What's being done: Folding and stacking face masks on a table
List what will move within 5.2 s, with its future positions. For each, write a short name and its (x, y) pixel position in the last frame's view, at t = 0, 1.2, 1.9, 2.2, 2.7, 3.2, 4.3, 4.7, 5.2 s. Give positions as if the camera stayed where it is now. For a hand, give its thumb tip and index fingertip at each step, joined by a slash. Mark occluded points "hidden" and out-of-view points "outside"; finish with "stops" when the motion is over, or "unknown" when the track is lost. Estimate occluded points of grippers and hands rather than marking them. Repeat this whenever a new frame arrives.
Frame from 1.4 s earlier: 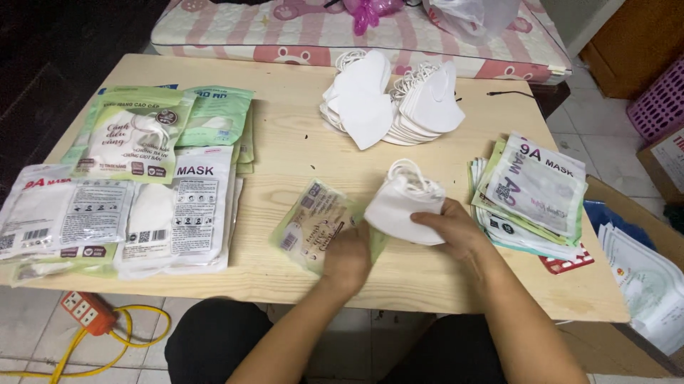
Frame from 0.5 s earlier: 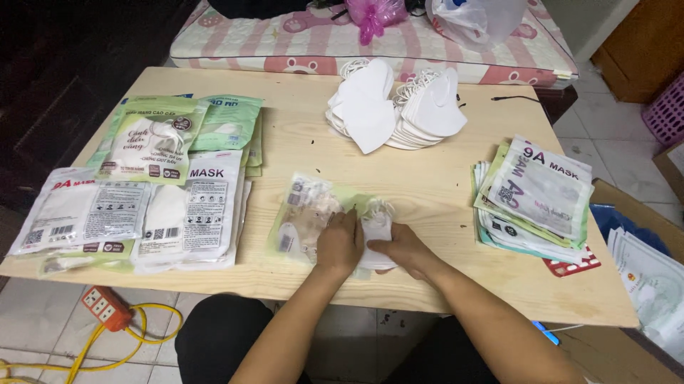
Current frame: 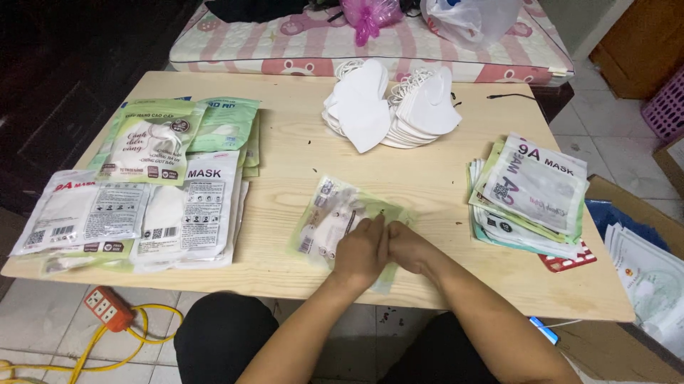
green plastic mask pouch: (344, 228) (306, 227) (97, 245) (83, 237) (80, 218) stops
bunch of white masks: (359, 103) (359, 103) (359, 103) (359, 103) (359, 103) (359, 103) (349, 92) (349, 91) (328, 97)
left hand: (384, 235)/(381, 219) (284, 226)/(269, 228) (106, 278)/(121, 243) (91, 267)/(106, 234) (89, 254)/(99, 214) (241, 241)/(240, 202) (320, 246)/(318, 234) stops
right hand: (364, 240)/(361, 234) (386, 232)/(374, 215) (385, 231)/(374, 219) (384, 233)/(374, 222) (379, 238)/(370, 226) (380, 215)/(376, 199) (363, 116)/(367, 131) (350, 107)/(365, 106) (337, 118)/(358, 113)

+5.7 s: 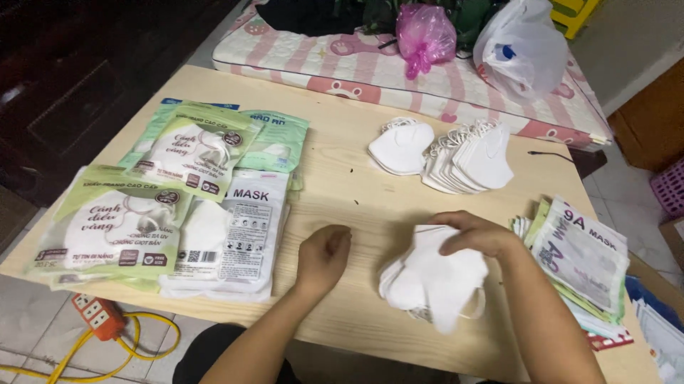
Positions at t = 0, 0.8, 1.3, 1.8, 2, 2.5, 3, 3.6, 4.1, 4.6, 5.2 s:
bunch of white masks: (436, 275) (403, 245) (423, 258) (429, 261) (417, 239) (402, 229) stops
white face mask: hidden hidden hidden hidden hidden (405, 266) (383, 285) (362, 273) hidden hidden hidden
white face mask: hidden hidden hidden hidden hidden hidden (398, 238) (420, 249) (400, 300) (391, 306) (373, 289)
left hand: (345, 239)/(346, 232) (358, 243)/(360, 234) (400, 291)/(407, 263) (407, 299)/(402, 270) (393, 267)/(388, 246) (379, 261)/(372, 235) (369, 264)/(378, 269) (345, 249)/(353, 247) (374, 272)/(384, 271) (380, 273)/(386, 269) (359, 263)/(368, 265)
right hand: (440, 254)/(429, 219) (426, 239)/(426, 215) (430, 262)/(430, 231) (422, 283)/(419, 245) (414, 257)/(414, 221) (430, 261)/(438, 255) (416, 234)/(424, 216) (444, 237)/(452, 229) (407, 285)/(403, 277) (399, 277)/(398, 271) (418, 235)/(426, 223)

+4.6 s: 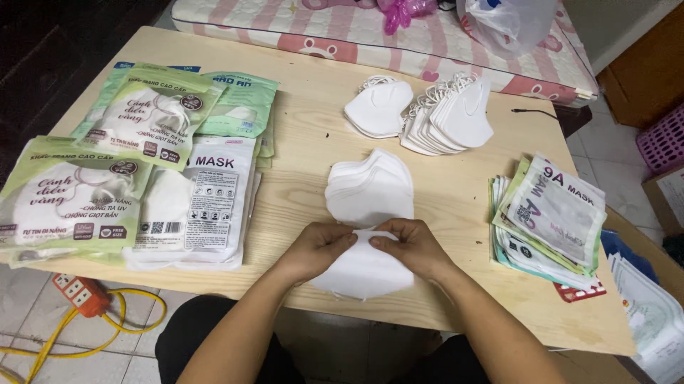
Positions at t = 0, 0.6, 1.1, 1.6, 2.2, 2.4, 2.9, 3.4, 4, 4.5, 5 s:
white face mask: (366, 267) (347, 251) (346, 253) hidden hidden hidden hidden hidden hidden hidden hidden
white face mask: hidden (374, 199) (391, 199) (369, 270) (352, 253) (350, 257) (345, 258) (334, 256) hidden hidden hidden
white face mask: hidden hidden hidden hidden hidden (374, 202) (379, 203) (384, 273) (363, 270) (356, 270) (356, 271)
left hand: (353, 234)/(361, 231) (332, 226)/(342, 228) (335, 227)/(343, 227) (344, 229)/(352, 228) (346, 227)/(353, 226) (343, 229)/(350, 229) (341, 232)/(346, 232) (343, 228)/(348, 227) (356, 236)/(360, 232) (356, 239)/(358, 236) (353, 240)/(357, 238)
right hand: (374, 238)/(373, 233) (395, 197)/(403, 184) (434, 186)/(430, 181) (387, 238)/(380, 234) (387, 222)/(384, 217) (393, 200)/(402, 184) (419, 186)/(419, 183) (401, 234)/(400, 224) (376, 239)/(377, 233) (396, 211)/(411, 188) (396, 204)/(401, 198)

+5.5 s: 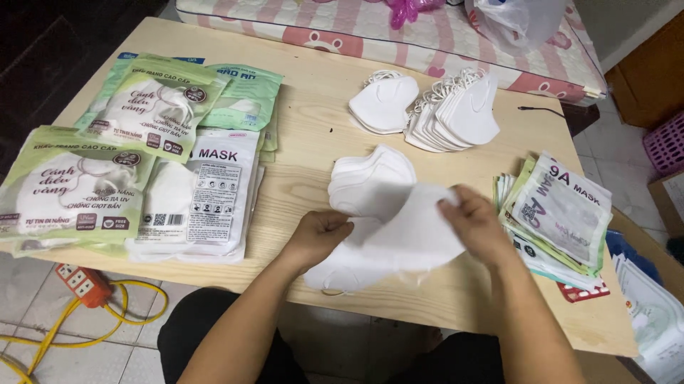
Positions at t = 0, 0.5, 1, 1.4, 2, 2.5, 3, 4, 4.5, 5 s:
white face mask: (413, 233) (365, 257) (358, 257) (359, 256) (357, 254) (348, 253) hidden hidden hidden hidden
white face mask: hidden hidden hidden hidden (376, 196) (424, 237) (367, 258) (361, 255) hidden hidden
white face mask: hidden hidden hidden hidden hidden hidden hidden (403, 183) (385, 261) (364, 260)
right hand: (440, 202)/(437, 204) (383, 226)/(380, 233) (377, 235)/(384, 219) (377, 233)/(378, 226) (404, 186)/(408, 181) (452, 201)/(452, 191) (386, 230)/(385, 223) (437, 180)/(442, 176) (400, 233)/(399, 227) (380, 233)/(381, 230)

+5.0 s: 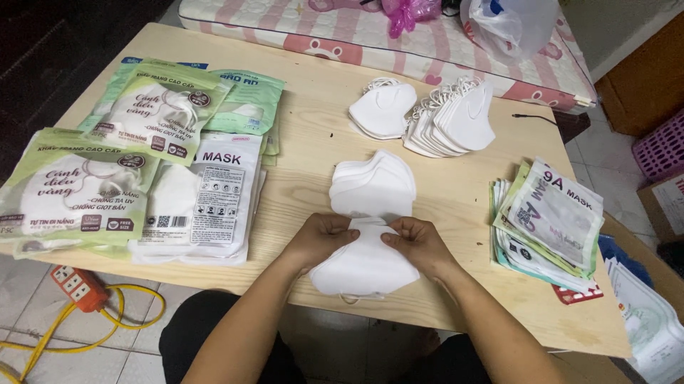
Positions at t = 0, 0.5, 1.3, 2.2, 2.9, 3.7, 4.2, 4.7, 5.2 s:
white face mask: hidden (374, 195) (381, 196) (372, 264) (359, 260) (339, 262) hidden hidden hidden
white face mask: hidden hidden hidden hidden (375, 195) (401, 249) (362, 262) (357, 255) (357, 256)
white face mask: hidden hidden hidden hidden hidden hidden hidden (373, 190) (400, 180)
left hand: (361, 233)/(362, 226) (357, 236)/(359, 231) (361, 239)/(362, 235) (355, 238)/(357, 231) (362, 235)/(362, 229) (349, 227)/(351, 222) (359, 233)/(359, 225) (358, 228)/(359, 219) (347, 226)/(358, 217)
right hand: (381, 236)/(383, 233) (390, 200)/(402, 179) (407, 190)/(410, 183) (391, 237)/(390, 232) (396, 200)/(409, 182) (420, 218)/(422, 211) (383, 236)/(385, 231) (391, 194)/(402, 176) (432, 172)/(436, 167)

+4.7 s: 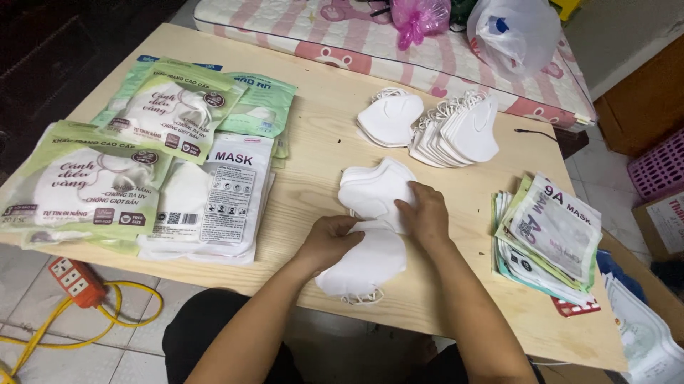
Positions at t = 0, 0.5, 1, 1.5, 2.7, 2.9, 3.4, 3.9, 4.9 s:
white face mask: (382, 197) (409, 189) (387, 268) (366, 266) (366, 269) (364, 269) hidden hidden hidden
white face mask: hidden hidden hidden (382, 195) (404, 188) (428, 196) (377, 270) (375, 271) (370, 268)
right hand: (399, 201)/(410, 185) (441, 182)/(445, 178) (405, 241)/(404, 235) (404, 209)/(404, 210) (416, 183)/(434, 166) (449, 193)/(460, 175) (391, 262)/(397, 230) (385, 252)/(390, 231) (403, 207)/(416, 189)

